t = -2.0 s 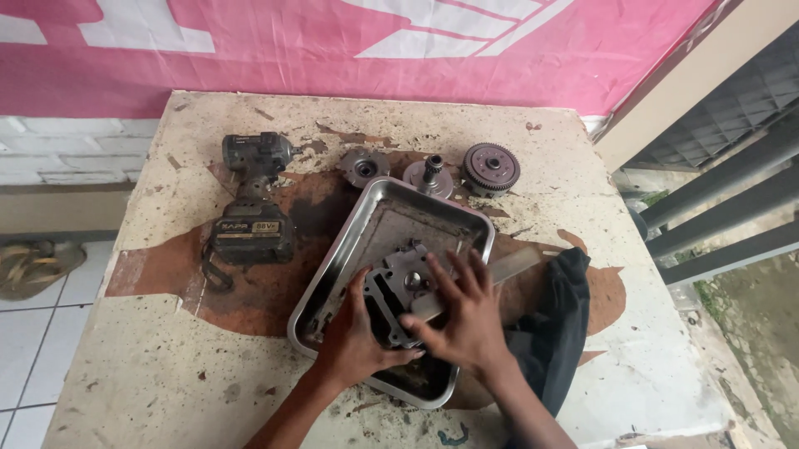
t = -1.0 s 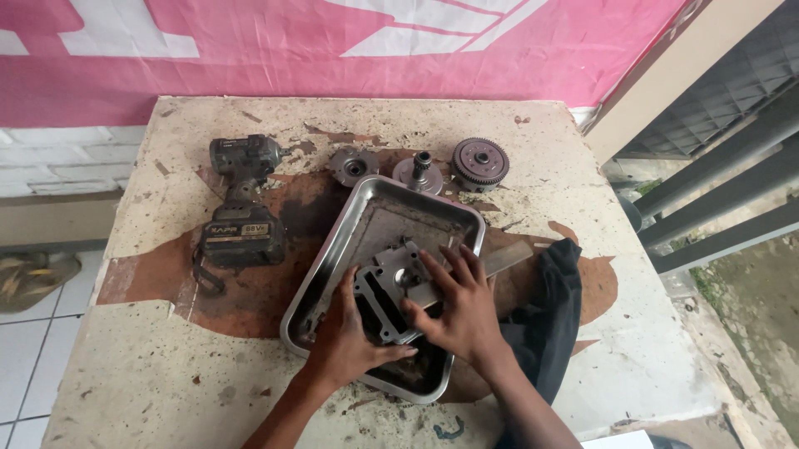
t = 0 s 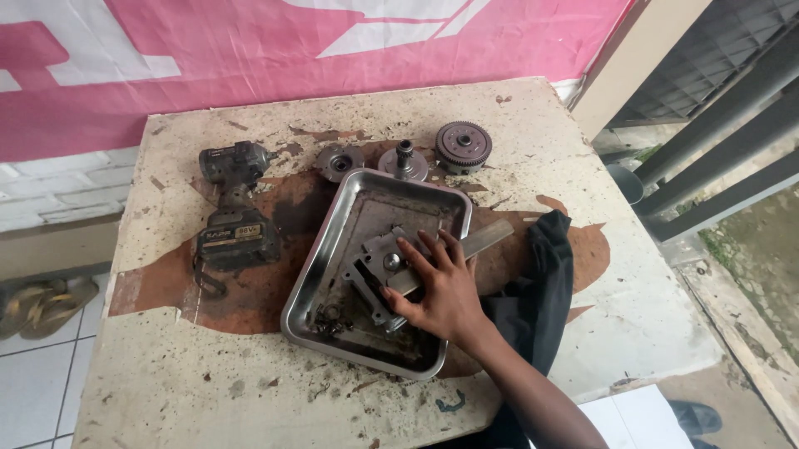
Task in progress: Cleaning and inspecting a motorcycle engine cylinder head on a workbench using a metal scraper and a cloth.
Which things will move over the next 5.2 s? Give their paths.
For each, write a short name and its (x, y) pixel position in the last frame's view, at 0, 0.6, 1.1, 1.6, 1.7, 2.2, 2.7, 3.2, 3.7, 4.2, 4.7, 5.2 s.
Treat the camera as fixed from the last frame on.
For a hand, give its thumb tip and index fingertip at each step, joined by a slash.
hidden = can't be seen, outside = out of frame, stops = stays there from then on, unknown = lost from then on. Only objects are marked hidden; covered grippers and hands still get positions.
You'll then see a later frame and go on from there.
flat grey scraper bar: (451, 258) (449, 254) (449, 257) (445, 253) (442, 253) (451, 253) (451, 250) (421, 265) (428, 262) (439, 259) stops
left hand: (312, 373)/(286, 340) (309, 425)/(289, 395) outside (362, 361)/(307, 283) (378, 346)/(312, 250) (398, 329)/(344, 258) (397, 328)/(342, 257) (398, 328)/(344, 258) stops
right hand: (386, 293)/(397, 241) (384, 291)/(397, 237) (383, 293)/(397, 240) (398, 271)/(396, 235) (403, 265)/(394, 236) (411, 263)/(402, 236) (413, 259)/(406, 233) (385, 283)/(373, 260) (390, 284)/(376, 257) (401, 279)/(388, 253) (393, 295)/(378, 269) (397, 295)/(385, 274)

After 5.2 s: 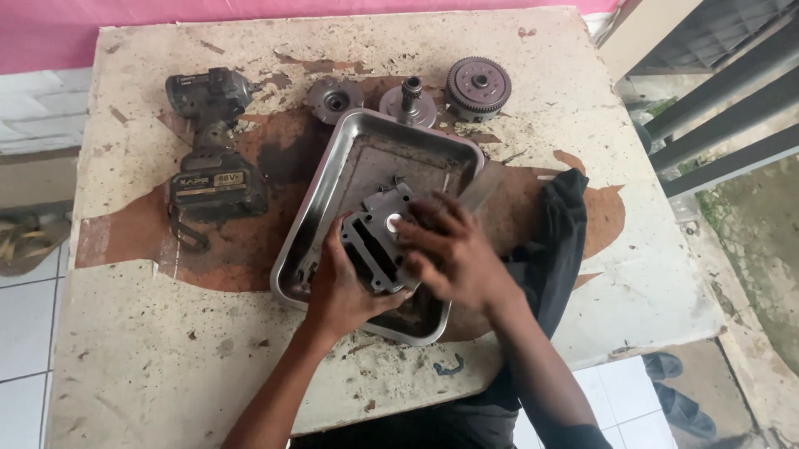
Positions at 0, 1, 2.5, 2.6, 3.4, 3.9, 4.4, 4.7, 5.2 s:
flat grey scraper bar: (453, 221) (448, 221) (447, 226) (458, 221) (471, 211) (473, 211) (476, 211) (471, 212) (458, 219)
right hand: (408, 258)/(394, 232) (402, 252)/(385, 216) (398, 255)/(387, 215) (405, 247)/(397, 209) (415, 233)/(415, 201) (420, 230)/(426, 195) (420, 231)/(428, 196) (419, 233)/(427, 198) (403, 247)/(421, 230)

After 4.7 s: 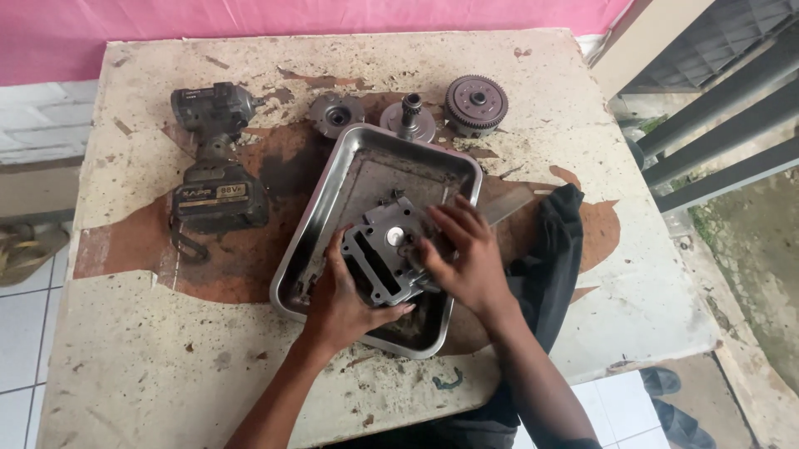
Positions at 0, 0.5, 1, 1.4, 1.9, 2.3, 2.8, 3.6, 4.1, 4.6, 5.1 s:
flat grey scraper bar: (471, 226) (458, 233) (456, 236) (456, 238) (466, 230) (476, 227) (474, 229) (458, 232) (461, 235) (478, 226) (479, 223)
right hand: (419, 246)/(428, 212) (404, 260)/(422, 244) (402, 259)/(420, 245) (399, 260)/(421, 246) (410, 254)/(453, 226) (431, 231)/(460, 223) (432, 232)/(459, 226) (415, 239)/(442, 231) (422, 235)/(446, 236) (432, 225)/(457, 227) (437, 221)/(462, 223)

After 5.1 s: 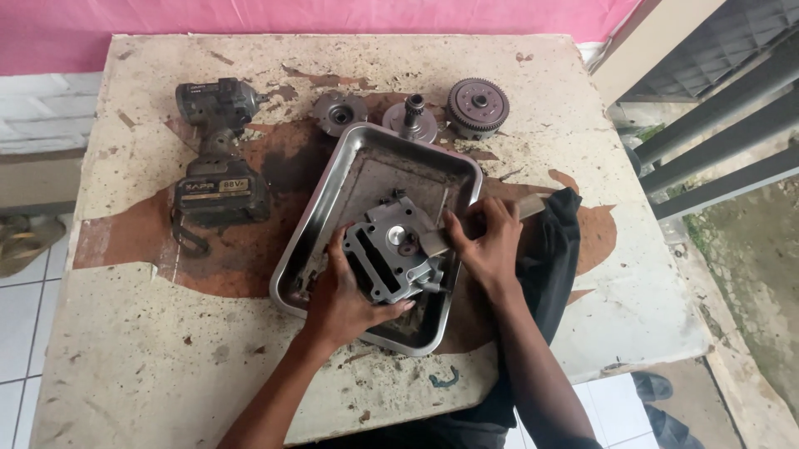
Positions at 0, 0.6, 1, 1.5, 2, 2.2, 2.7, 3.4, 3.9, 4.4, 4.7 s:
flat grey scraper bar: (482, 224) (478, 231) (480, 231) (468, 236) (454, 243) (487, 228) (487, 228) (462, 241) (482, 232) (483, 229) (460, 240)
right hand: (441, 222)/(465, 223) (436, 231)/(461, 228) (441, 228)/(465, 229) (432, 237)/(456, 233) (403, 265)/(442, 239) (433, 235)/(472, 224) (431, 236)/(467, 226) (406, 252)/(445, 238) (428, 239)/(463, 230) (430, 235)/(465, 228) (410, 250)/(444, 240)

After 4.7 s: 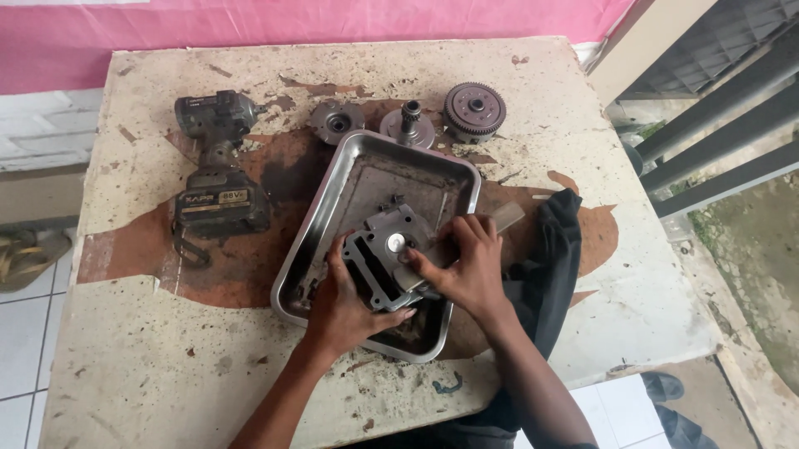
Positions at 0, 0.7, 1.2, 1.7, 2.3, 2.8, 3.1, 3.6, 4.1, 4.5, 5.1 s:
flat grey scraper bar: (459, 246) (474, 239) (475, 240) (479, 236) (471, 242) (472, 242) (465, 245) (463, 252) (461, 254) (447, 260) (458, 251)
right hand: (409, 256)/(443, 246) (423, 248)/(456, 239) (424, 244)/(456, 238) (430, 241)/(461, 234) (430, 242)/(452, 243) (431, 242)/(456, 243) (424, 245)/(450, 244) (422, 254)/(449, 254) (422, 258)/(446, 255) (405, 266)/(432, 260) (422, 250)/(442, 251)

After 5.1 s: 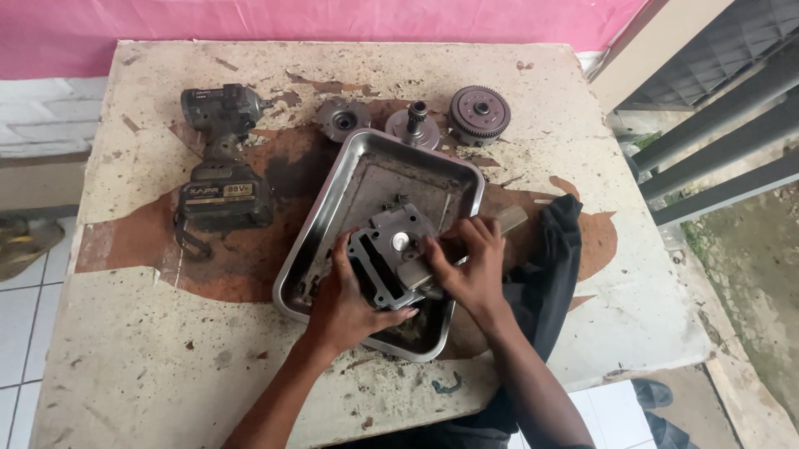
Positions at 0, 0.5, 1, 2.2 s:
flat grey scraper bar: (462, 246) (461, 244) (457, 246) (491, 229)
right hand: (426, 244)/(445, 246) (422, 245)/(444, 241) (419, 250)/(442, 245) (450, 227)/(475, 226)

